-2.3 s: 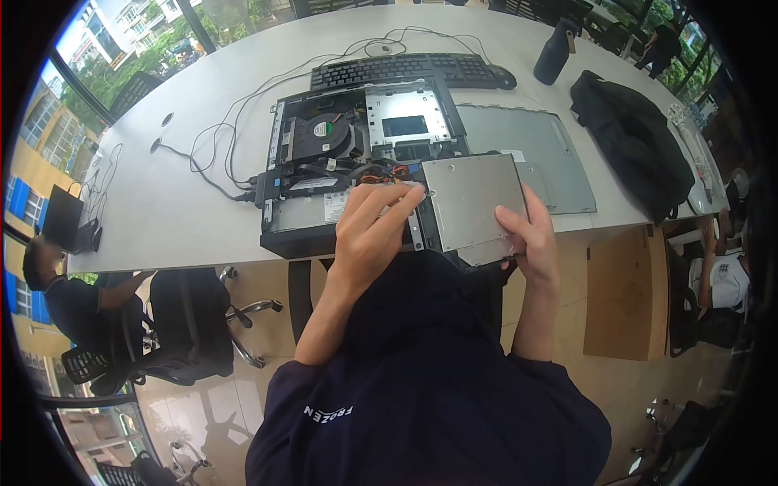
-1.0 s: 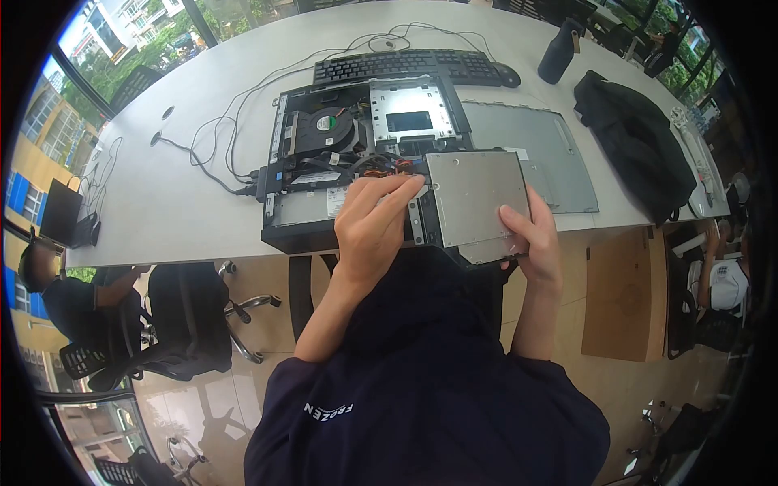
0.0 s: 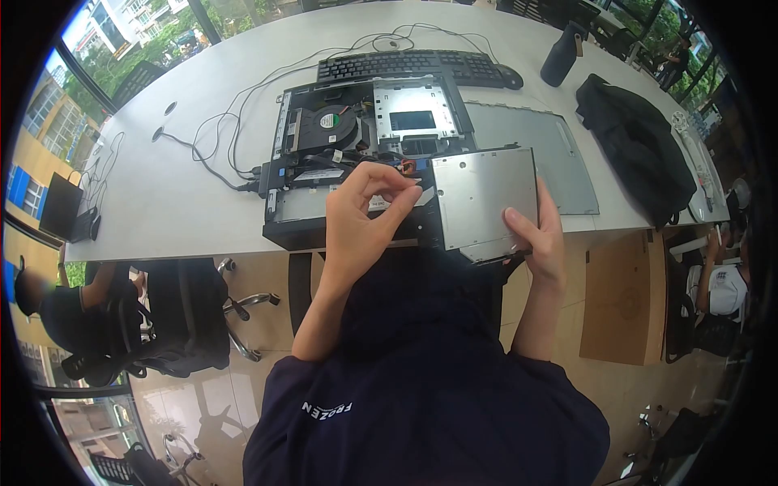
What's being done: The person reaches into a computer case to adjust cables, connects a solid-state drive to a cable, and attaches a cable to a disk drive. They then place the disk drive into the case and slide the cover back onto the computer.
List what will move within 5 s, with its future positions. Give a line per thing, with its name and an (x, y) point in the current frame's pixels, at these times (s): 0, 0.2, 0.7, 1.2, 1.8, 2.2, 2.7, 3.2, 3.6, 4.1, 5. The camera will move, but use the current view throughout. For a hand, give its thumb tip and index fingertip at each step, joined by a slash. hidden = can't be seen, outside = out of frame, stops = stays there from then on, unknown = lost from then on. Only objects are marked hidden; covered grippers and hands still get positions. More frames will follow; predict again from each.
left hand: (411, 192)/(408, 181) (414, 194)/(412, 181) (414, 196)/(385, 177) (411, 196)/(382, 166) (413, 201)/(391, 172) (411, 205)/(380, 177) (406, 200)/(375, 171) (413, 206)/(383, 175) (408, 198)/(377, 169) (403, 193)/(365, 169) (406, 204)/(379, 168)
right hand: (511, 208)/(509, 173) (517, 205)/(517, 170) (513, 214)/(516, 171) (507, 219)/(514, 174) (506, 224)/(514, 177) (505, 226)/(514, 180) (498, 228)/(511, 184) (506, 223)/(516, 177) (502, 226)/(514, 183) (498, 222)/(508, 182) (511, 224)/(519, 182)

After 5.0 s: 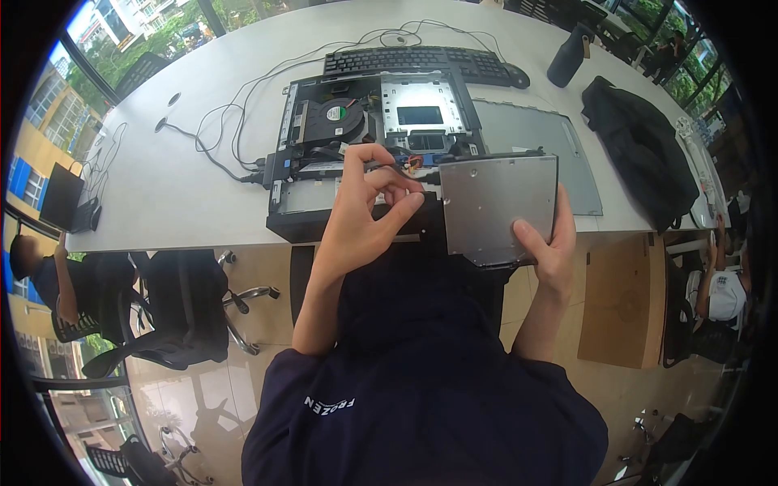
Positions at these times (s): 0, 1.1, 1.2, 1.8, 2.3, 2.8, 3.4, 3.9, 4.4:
drive cable with black connector: (428, 181) (421, 184) (421, 181) (422, 180) (425, 181) (428, 185) (428, 190) (430, 198) (429, 189)
left hand: (413, 198)/(387, 161) (414, 197)/(409, 175) (414, 195)/(411, 175) (413, 189)/(413, 180) (421, 188)/(393, 179) (424, 191)/(386, 183) (424, 201)/(397, 180) (429, 211)/(421, 158) (420, 202)/(414, 161)
right hand: (517, 221)/(527, 179) (524, 206)/(527, 168) (524, 206)/(527, 167) (518, 204)/(523, 163) (514, 204)/(518, 165) (509, 213)/(517, 176) (507, 221)/(516, 180) (512, 225)/(520, 179) (512, 215)/(515, 170)

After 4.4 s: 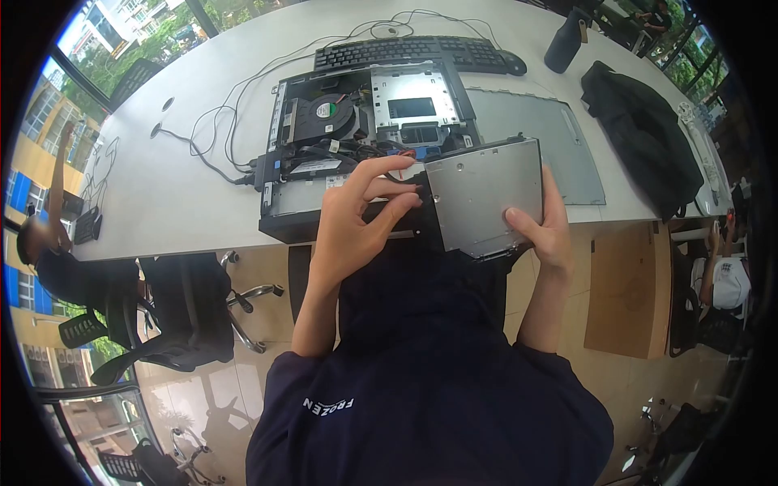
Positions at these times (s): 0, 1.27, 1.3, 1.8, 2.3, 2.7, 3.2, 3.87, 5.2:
slim optical disk drive: (485, 197) (478, 99) (473, 94) (425, 66) (407, 82) (417, 87) (413, 93) (414, 94) (420, 93)
left hand: (411, 200)/(404, 157) (392, 107)/(394, 63) (397, 107)/(399, 65) (387, 97)/(403, 57) (396, 100)/(378, 62) (405, 127)/(395, 75) (398, 126)/(392, 81) (395, 115)/(378, 78) (411, 139)/(390, 78)
right hand: (508, 210)/(511, 162) (514, 121)/(519, 64) (510, 111)/(514, 55) (473, 62)/(468, 42) (455, 81)/(446, 63) (463, 93)/(447, 73) (439, 112)/(436, 84) (428, 87)/(455, 64) (422, 89)/(452, 65)

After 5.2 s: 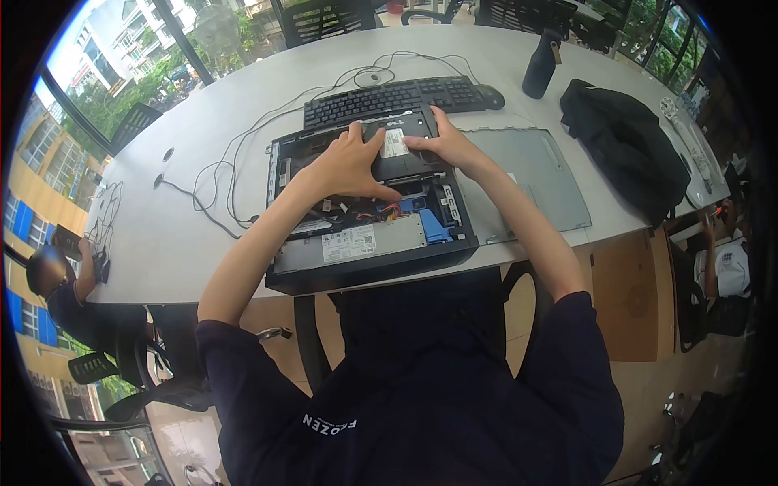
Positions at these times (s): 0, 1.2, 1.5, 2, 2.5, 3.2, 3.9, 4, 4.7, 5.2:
gray metal computer case cover: (532, 182) (532, 182) (532, 182) (532, 182) (532, 182) (532, 182) (532, 182) (532, 182) (518, 180) (556, 183)
left hand: (396, 192)/(373, 132) (397, 190)/(378, 121) (396, 189)/(379, 123) (382, 187)/(375, 131) (368, 186)/(374, 135) (275, 161)/(252, 149) (275, 170)/(290, 176) (275, 171)/(291, 176) (274, 170)/(290, 174) (259, 195)/(250, 174)
right hand: (403, 142)/(431, 111) (418, 182)/(436, 116) (413, 186)/(437, 117) (418, 187)/(438, 116) (418, 188)/(438, 120) (426, 127)/(421, 139) (523, 161)/(536, 136) (541, 169)/(556, 147) (569, 177)/(570, 163) (630, 173)/(626, 168)

